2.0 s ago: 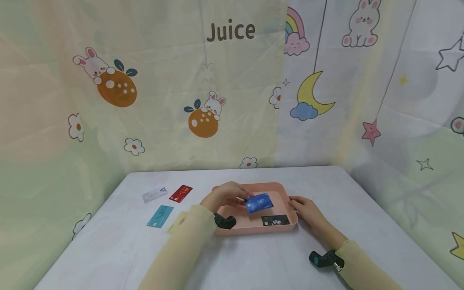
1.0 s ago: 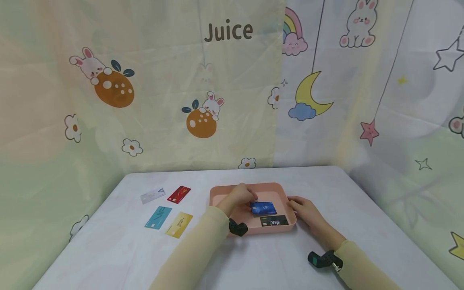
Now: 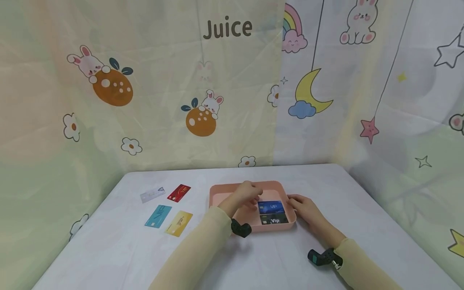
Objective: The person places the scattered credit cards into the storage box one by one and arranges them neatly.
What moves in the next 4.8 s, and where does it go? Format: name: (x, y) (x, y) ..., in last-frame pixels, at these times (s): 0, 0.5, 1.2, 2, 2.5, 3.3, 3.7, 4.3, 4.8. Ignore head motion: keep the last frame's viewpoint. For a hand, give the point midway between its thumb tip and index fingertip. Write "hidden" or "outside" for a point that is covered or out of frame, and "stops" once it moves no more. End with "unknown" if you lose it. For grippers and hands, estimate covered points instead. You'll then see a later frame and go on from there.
yellow VIP card: (179, 223) (179, 223) (179, 223) (179, 223) (180, 223) (180, 217) (180, 210) (188, 198) (204, 193)
left hand: (264, 194) (257, 195) (239, 197) (184, 224) (172, 232) (169, 215) (170, 206) (178, 196) (194, 192)

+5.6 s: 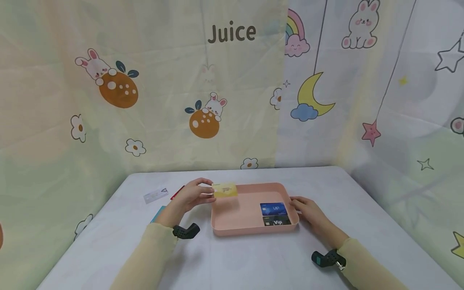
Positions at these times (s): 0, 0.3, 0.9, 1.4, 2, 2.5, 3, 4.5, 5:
yellow VIP card: (224, 190) (227, 190) (236, 189) (241, 191) (247, 193) (251, 193) (254, 194) (264, 195) (270, 196)
left hand: (214, 188) (218, 188) (228, 187) (233, 189) (240, 188) (244, 190) (246, 191) (253, 192) (257, 193)

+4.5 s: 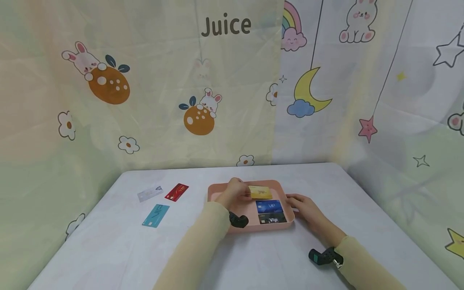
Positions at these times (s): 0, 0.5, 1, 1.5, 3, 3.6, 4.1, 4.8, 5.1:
left hand: (249, 189) (253, 190) (253, 189) (254, 189) (212, 186) (173, 194) (149, 214) (154, 222) (149, 221)

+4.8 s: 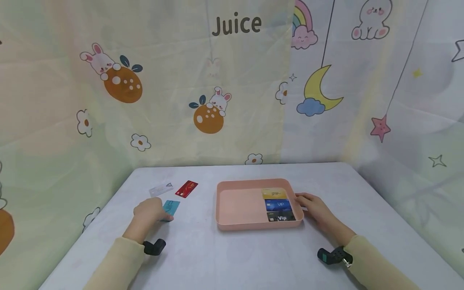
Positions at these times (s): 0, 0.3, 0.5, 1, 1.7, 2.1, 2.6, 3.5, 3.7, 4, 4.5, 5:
teal VIP card: (169, 209) (169, 209) (166, 209) (170, 203) (179, 190) (189, 186) (198, 187) (221, 187) (226, 188) (232, 191) (240, 199) (246, 206)
left hand: (165, 218) (161, 216) (156, 214) (160, 200) (168, 188) (176, 185) (185, 184) (209, 184) (214, 185) (220, 188) (230, 194) (239, 201)

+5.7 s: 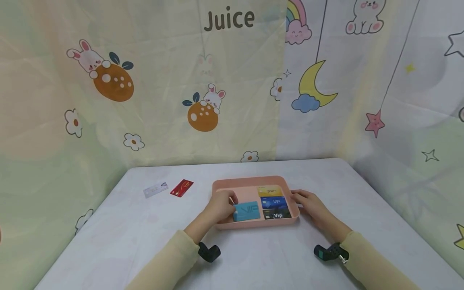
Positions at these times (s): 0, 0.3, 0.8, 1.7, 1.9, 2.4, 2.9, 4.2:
left hand: (238, 208) (238, 211) (240, 213) (235, 205) (232, 199) (217, 189) (199, 187) (177, 194)

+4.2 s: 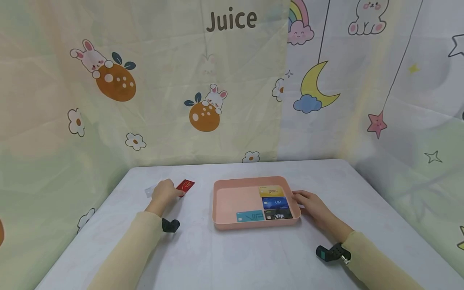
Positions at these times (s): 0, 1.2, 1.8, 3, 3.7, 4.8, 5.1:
red VIP card: (184, 187) (183, 187) (184, 186) (194, 180) (209, 178) (238, 188) (243, 191)
left hand: (178, 194) (174, 191) (174, 187) (183, 179) (199, 175) (229, 184) (234, 187)

